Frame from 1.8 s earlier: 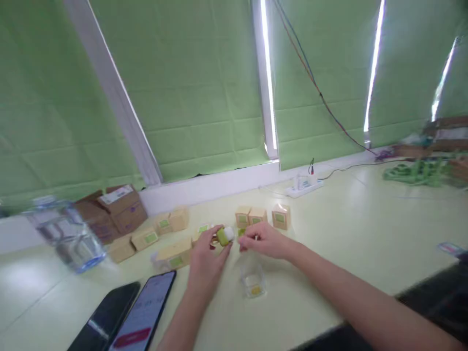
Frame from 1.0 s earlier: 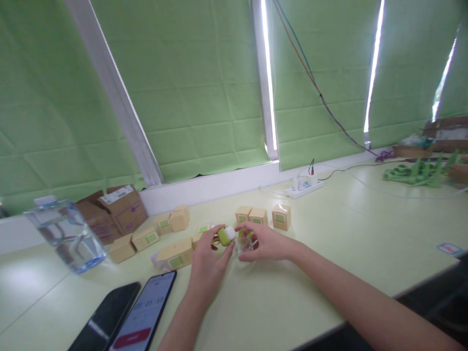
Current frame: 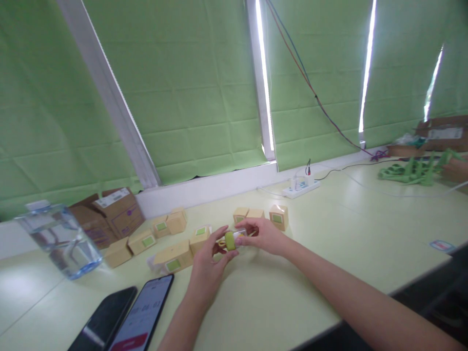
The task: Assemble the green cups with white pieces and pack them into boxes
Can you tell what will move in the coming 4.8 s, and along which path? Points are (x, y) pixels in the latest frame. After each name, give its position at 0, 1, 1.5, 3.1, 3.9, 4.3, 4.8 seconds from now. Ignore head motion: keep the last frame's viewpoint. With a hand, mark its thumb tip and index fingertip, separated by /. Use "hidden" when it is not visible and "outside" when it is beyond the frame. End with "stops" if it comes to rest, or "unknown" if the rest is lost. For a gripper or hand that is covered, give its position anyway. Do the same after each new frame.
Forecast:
green cup with white piece: (230, 240) (234, 238) (232, 238) (238, 252) (249, 226) (244, 232) (241, 230)
clear plastic cover: (242, 235) (243, 236) (242, 236) (238, 261) (242, 233) (237, 239) hidden
small tan box with green label: (172, 259) (172, 259) (172, 259) (174, 256) (241, 256) stops
left hand: (236, 250)/(228, 228) (229, 243)/(227, 232) (228, 241)/(228, 235) (165, 263)/(160, 248) (240, 242)/(231, 219) (241, 249)/(242, 240) (242, 247)/(234, 242)
right hand: (236, 243)/(236, 229) (238, 235)/(234, 228) (236, 240)/(234, 228) (240, 271)/(232, 248) (242, 240)/(245, 218) (238, 244)/(240, 225) (238, 244)/(235, 222)

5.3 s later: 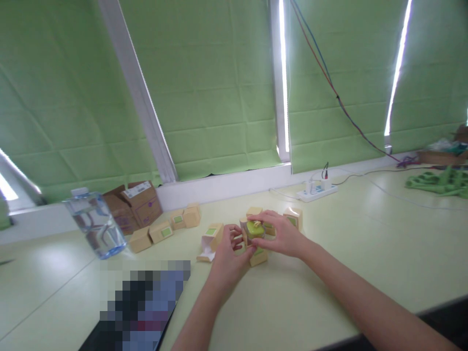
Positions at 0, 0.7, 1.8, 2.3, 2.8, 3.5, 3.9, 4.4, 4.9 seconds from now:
small tan box with green label: (257, 253) (257, 250) (253, 250) (252, 249) (252, 251) (252, 250) (261, 236) (277, 235) (280, 228)
left hand: (257, 246)/(242, 234) (253, 241)/(252, 236) (244, 234)/(246, 235) (244, 241)/(247, 239) (246, 243)/(248, 247) (243, 242)/(248, 246) (234, 237)/(239, 236) (233, 239)/(240, 240) (216, 230)/(222, 231)
right hand: (255, 243)/(248, 219) (260, 223)/(258, 225) (254, 233)/(250, 236) (252, 234)/(248, 236) (253, 240)/(247, 236) (249, 250)/(245, 239) (260, 240)/(254, 221) (275, 235)/(274, 222) (267, 231)/(272, 236)

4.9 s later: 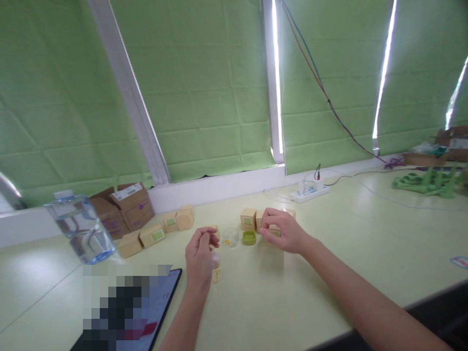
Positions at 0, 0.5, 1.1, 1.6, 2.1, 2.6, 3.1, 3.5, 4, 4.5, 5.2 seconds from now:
green cup: (249, 238) (249, 238) (249, 238) (249, 238) (249, 238) (249, 238) (247, 249) (241, 248) (242, 244) (239, 238) (240, 240)
small yellow loop: (216, 276) (216, 276) (216, 276) (227, 265) (237, 254) (246, 244) (249, 262) (247, 247) (246, 235) hidden hidden
left hand: (210, 232)/(216, 233) (250, 255)/(249, 264) (232, 248)/(230, 256) (218, 270)/(217, 271) (250, 239)/(247, 247) (242, 243)/(248, 243) (245, 255)/(255, 251) (247, 253)/(251, 243) (245, 251)/(248, 232) (241, 245)/(245, 226) (242, 246)/(247, 228)
right hand: (261, 233)/(266, 238) (249, 269)/(253, 270) (250, 267)/(248, 266) (251, 268)/(249, 269) (254, 248)/(251, 250) (253, 250)/(258, 261) (255, 261)/(261, 267) (251, 246)/(258, 255) (249, 236)/(250, 243) (248, 244)/(244, 240) (248, 241)/(245, 238)

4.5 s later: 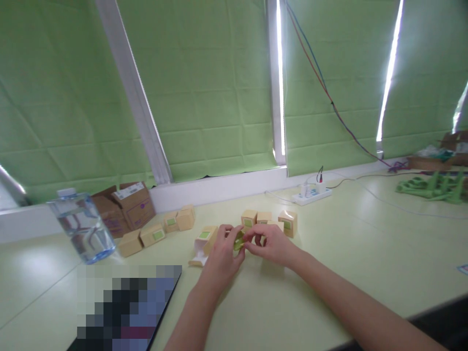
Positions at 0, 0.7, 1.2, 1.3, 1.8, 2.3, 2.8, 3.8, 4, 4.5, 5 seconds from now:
green cup: (239, 240) (240, 242) (242, 238) (242, 238) (243, 240) (244, 240) (244, 234) (248, 234) (249, 234) (246, 235) (242, 262)
left hand: (241, 248)/(245, 228) (242, 249)/(247, 230) (244, 247)/(250, 230) (244, 246)/(250, 229) (245, 247)/(250, 231) (248, 248)/(251, 230) (247, 243)/(245, 223) (240, 243)/(242, 243) (240, 241)/(240, 245) (236, 241)/(236, 245) (222, 240)/(227, 237)
right hand: (249, 246)/(244, 243) (248, 244)/(245, 241) (248, 240)/(247, 242) (248, 240)/(247, 242) (247, 240)/(246, 243) (247, 242)/(245, 244) (253, 230)/(247, 216) (254, 232)/(244, 229) (255, 230)/(245, 227) (253, 232)/(244, 227) (247, 256)/(240, 256)

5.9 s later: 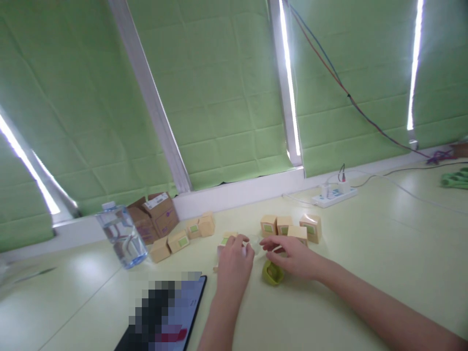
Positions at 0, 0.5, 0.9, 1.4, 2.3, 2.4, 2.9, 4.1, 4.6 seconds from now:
green cup: (273, 273) (273, 273) (272, 270) (258, 241) (260, 241) stops
small white piece: (244, 249) (265, 241) (272, 233) (268, 237) stops
left hand: (246, 247)/(249, 243) (260, 237)/(258, 238) (275, 285)/(272, 255) (261, 252)/(258, 232) (263, 251)/(259, 231) (264, 252)/(260, 231) (264, 251)/(259, 231) (264, 237)/(259, 230) (261, 238)/(260, 232)
right hand: (269, 255)/(261, 247) (266, 247)/(260, 238) (273, 239)/(271, 228) (270, 242)/(268, 233) (269, 245)/(269, 236) (268, 245)/(270, 236) (268, 243)/(270, 236) (268, 245)/(264, 231) (267, 248)/(262, 235)

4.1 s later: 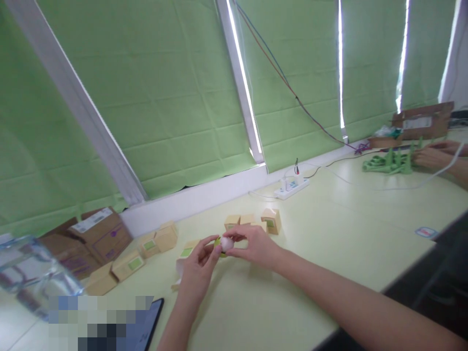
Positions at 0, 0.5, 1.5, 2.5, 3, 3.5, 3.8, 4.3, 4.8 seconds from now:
green cup: (220, 246) (219, 249) (218, 244) (217, 251) (190, 249) (207, 250) (206, 250) (218, 259) (219, 262)
small white piece: (227, 244) (226, 247) (226, 239) (225, 246) (201, 247) (214, 243) (213, 243) (227, 258) (228, 261)
clear plastic cover: hidden hidden hidden hidden (215, 261) (229, 264) (230, 270) (234, 264) (233, 264)
left hand: (222, 246)/(219, 239) (219, 247)/(221, 240) (223, 250)/(219, 236) (226, 257)/(222, 240) (204, 246)/(191, 238) (218, 251)/(210, 240) (218, 253)/(210, 240) (215, 274)/(227, 246) (218, 260)/(226, 252)
right hand: (226, 254)/(222, 239) (225, 258)/(221, 244) (226, 244)/(222, 238) (225, 246)/(221, 242) (226, 279)/(209, 257) (229, 263)/(222, 250) (231, 281)/(222, 244) (228, 283)/(223, 235) (226, 280)/(222, 238)

